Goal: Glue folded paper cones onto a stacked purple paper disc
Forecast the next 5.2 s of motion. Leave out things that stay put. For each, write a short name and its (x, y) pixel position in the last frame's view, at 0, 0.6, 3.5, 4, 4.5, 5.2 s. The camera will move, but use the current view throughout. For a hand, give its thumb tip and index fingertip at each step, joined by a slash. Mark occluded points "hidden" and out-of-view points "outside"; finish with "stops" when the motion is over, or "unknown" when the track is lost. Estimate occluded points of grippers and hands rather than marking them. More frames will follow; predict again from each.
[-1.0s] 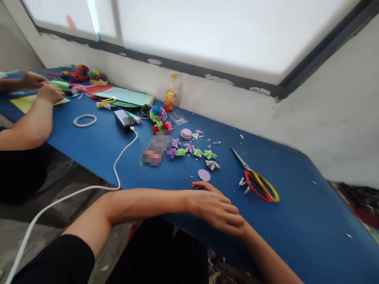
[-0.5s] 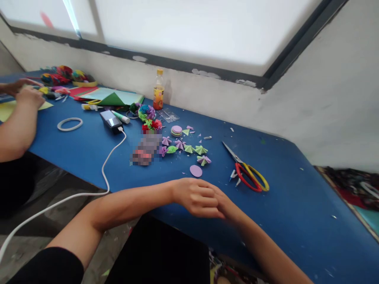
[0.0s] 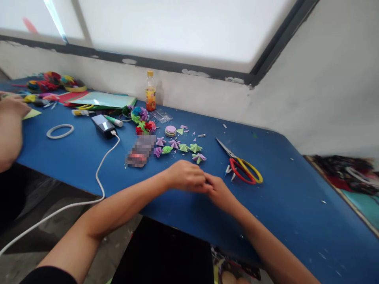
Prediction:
white glue bottle with yellow label: hidden hidden hidden (96, 34) (195, 166) (195, 176)
left hand: (210, 190)/(201, 182) (190, 170)/(193, 164) unknown

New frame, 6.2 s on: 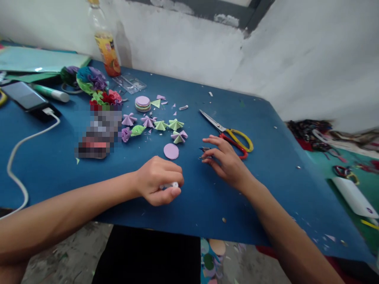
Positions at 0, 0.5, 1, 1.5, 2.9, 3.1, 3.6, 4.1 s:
white glue bottle with yellow label: (170, 186) (169, 169) (174, 171) (175, 174) (177, 175) (174, 178) (173, 182) (172, 181)
blue and silver drawing compass: (206, 153) (212, 160) (210, 170) (203, 169) (197, 160) (193, 155) stops
left hand: (181, 187)/(176, 192) (177, 153)/(177, 165) (182, 158)/(187, 165) (184, 158)/(188, 160) (189, 160)/(188, 163) (189, 160)/(189, 164) (183, 166)/(191, 169) (184, 169)/(191, 171)
right hand: (205, 156)/(203, 157) (204, 158)/(208, 158) (192, 169)/(197, 165) (190, 170)/(188, 162) (193, 162)/(190, 153) (192, 163)/(190, 150) (195, 167)/(186, 167) (191, 166)/(189, 166)

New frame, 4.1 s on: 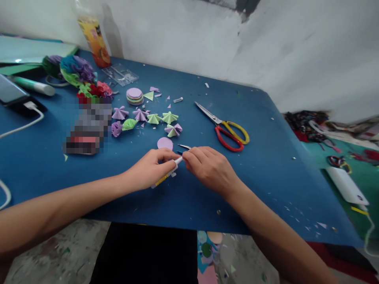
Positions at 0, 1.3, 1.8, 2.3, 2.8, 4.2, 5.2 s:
white glue bottle with yellow label: (165, 175) (182, 178) (179, 195) (174, 198) (182, 203) (192, 190) (199, 195)
left hand: (177, 162)/(184, 164) (182, 166)/(185, 158) (182, 170)/(187, 169) (179, 167)/(179, 166) (180, 162)/(184, 166) (179, 164)/(181, 167) (178, 167)/(181, 170)
right hand: (185, 159)/(183, 159) (185, 166)/(178, 165) (180, 175)/(179, 175) (176, 172)/(175, 175) (182, 170)/(175, 177) (180, 167)/(176, 177) (182, 173)/(178, 182)

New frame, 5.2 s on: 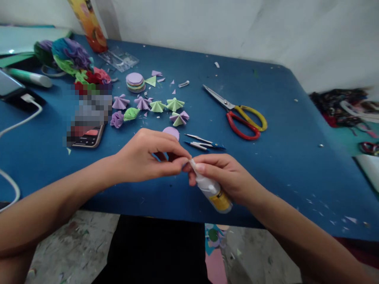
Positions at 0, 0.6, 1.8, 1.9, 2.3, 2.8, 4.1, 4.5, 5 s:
white glue bottle with yellow label: (212, 191) (199, 201) (192, 203) (192, 201) (198, 185) (205, 182) (212, 196) (209, 195) (209, 183)
left hand: (186, 159)/(190, 163) (183, 170)/(186, 164) (185, 170)/(188, 167) (189, 167)/(189, 170) (189, 176)/(197, 173) (194, 176)/(196, 177) (190, 163)/(189, 168) (191, 164)/(190, 169) (191, 165)/(191, 170)
right hand: (191, 166)/(187, 176) (185, 173)/(190, 172) (184, 182)/(190, 175) (183, 181)/(189, 175) (182, 181)/(193, 176) (183, 181)/(200, 179) (193, 170)/(187, 175) (189, 176)/(194, 175) (188, 177)/(204, 176)

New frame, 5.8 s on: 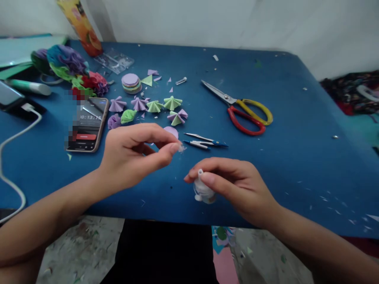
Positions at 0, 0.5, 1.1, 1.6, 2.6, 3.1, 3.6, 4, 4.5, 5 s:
white glue bottle with yellow label: (205, 190) (202, 189) (199, 181) (196, 181) (199, 184) (203, 182) (209, 179) (212, 171) (218, 152) (209, 147)
stack of purple and green paper discs: (131, 84) (131, 84) (131, 84) (131, 84) (131, 84) (131, 84) (132, 82) (132, 82) (179, 161) (178, 159)
small translucent bit of dried glue: (181, 148) (182, 149) (183, 149) (178, 145) (157, 155) (151, 158) hidden hidden hidden hidden
left hand: (178, 144)/(177, 148) (182, 147)/(178, 149) (181, 142)/(178, 143) (176, 137)/(180, 139) (162, 152)/(176, 158) (147, 158)/(149, 158) (140, 84)/(141, 87) (139, 89)/(131, 74) (185, 182)/(192, 149) (210, 170)/(211, 165)
right hand: (196, 173)/(189, 178) (209, 185)/(193, 193) (202, 175)/(189, 184) (198, 172)/(188, 178) (200, 171)/(190, 173) (203, 171)/(193, 172) (207, 166)/(197, 167) (222, 156)/(206, 154) (250, 125)/(228, 125) (213, 156)/(208, 153)

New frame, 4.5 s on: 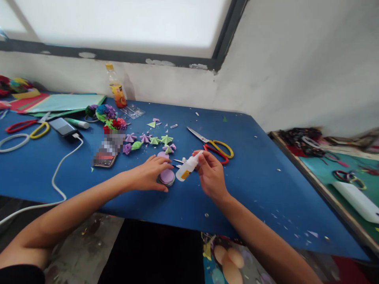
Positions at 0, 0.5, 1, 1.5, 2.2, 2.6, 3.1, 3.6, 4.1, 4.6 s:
white glue bottle with yellow label: (187, 168) (181, 165) (185, 159) (175, 156) (172, 159) (173, 163) (173, 162) (171, 163) (173, 161) (182, 168)
left hand: (170, 191)/(176, 170) (181, 177)/(184, 177) (162, 148)/(162, 157) (165, 154)/(166, 161) (164, 149)/(165, 156) (163, 149)/(164, 156) stops
right hand: (198, 154)/(193, 154) (184, 171)/(179, 166) (181, 162)/(187, 150) (170, 159)/(175, 149) (167, 164)/(172, 152) (166, 169)/(171, 157) (166, 168)/(171, 157) (163, 169)/(169, 157) (165, 166)/(173, 156) (179, 175)/(178, 165)

